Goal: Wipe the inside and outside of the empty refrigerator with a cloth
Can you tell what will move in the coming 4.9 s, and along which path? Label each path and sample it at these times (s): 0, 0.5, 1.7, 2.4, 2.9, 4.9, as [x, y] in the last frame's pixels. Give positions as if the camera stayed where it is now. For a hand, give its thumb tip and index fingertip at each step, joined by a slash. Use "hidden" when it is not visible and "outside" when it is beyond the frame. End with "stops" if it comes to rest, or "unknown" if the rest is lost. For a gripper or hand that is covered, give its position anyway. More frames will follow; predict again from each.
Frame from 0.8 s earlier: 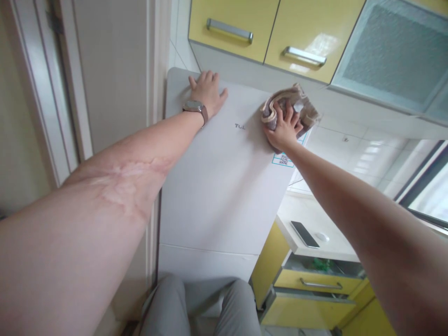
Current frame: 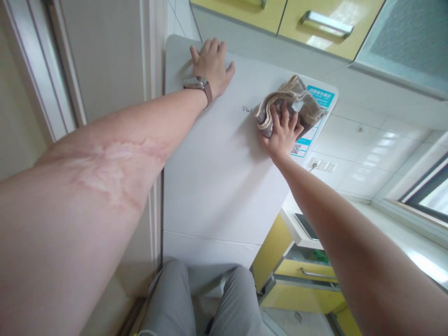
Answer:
brown striped cloth: [290, 106] [274, 134] [250, 182] [273, 82] [257, 111] [210, 96]
left hand: [231, 63]/[225, 52] [230, 65]/[225, 55] [239, 62]/[227, 56] [240, 53]/[226, 53] [229, 64]/[224, 55] [241, 56]/[226, 57]
right hand: [260, 130]/[272, 105] [251, 158]/[258, 136] [257, 194]/[243, 191] [248, 117]/[253, 85] [237, 141]/[239, 114] [198, 125]/[189, 102]

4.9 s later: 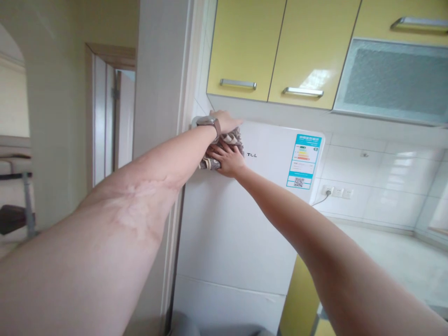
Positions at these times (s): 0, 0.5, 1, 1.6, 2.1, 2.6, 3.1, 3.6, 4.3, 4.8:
brown striped cloth: [224, 147] [208, 179] [197, 232] [233, 200] [295, 122] [298, 150] [295, 170] [294, 184] [295, 191] [295, 196]
left hand: [245, 121]/[234, 121] [242, 131]/[234, 119] [239, 128]/[233, 119] stops
right hand: [215, 169]/[208, 153] [194, 198]/[190, 187] [196, 249]/[184, 242] [240, 216]/[227, 204] [277, 146]/[280, 126] [280, 170]/[285, 152] [277, 190]/[282, 173] [277, 202]/[281, 185] [277, 209]/[281, 192] [277, 213]/[281, 197]

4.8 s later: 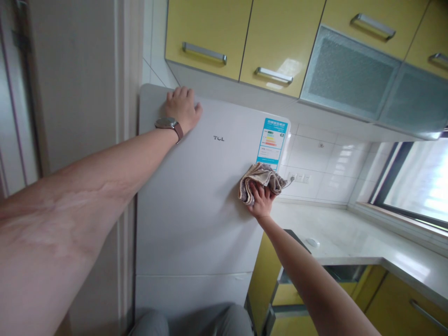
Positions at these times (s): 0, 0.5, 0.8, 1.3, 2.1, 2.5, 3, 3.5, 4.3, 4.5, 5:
brown striped cloth: [262, 182] [260, 193] [259, 201] [254, 235] [257, 135] [257, 112] [249, 126] [246, 140] [244, 150] stops
right hand: [246, 200]/[250, 184] [246, 210]/[248, 195] [246, 221]/[247, 204] [247, 254]/[243, 241] [251, 157]/[247, 144] [238, 131]/[244, 117] [233, 149]/[239, 130] [231, 164]/[232, 145] [230, 175]/[230, 155] stops

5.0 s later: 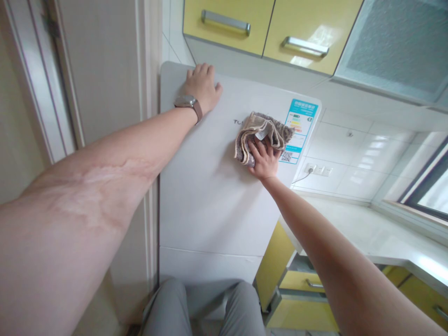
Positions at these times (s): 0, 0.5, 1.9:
brown striped cloth: [262, 136] [263, 137] [258, 154]
right hand: [246, 162]/[248, 141] [246, 162]/[248, 141] [244, 178]/[244, 160]

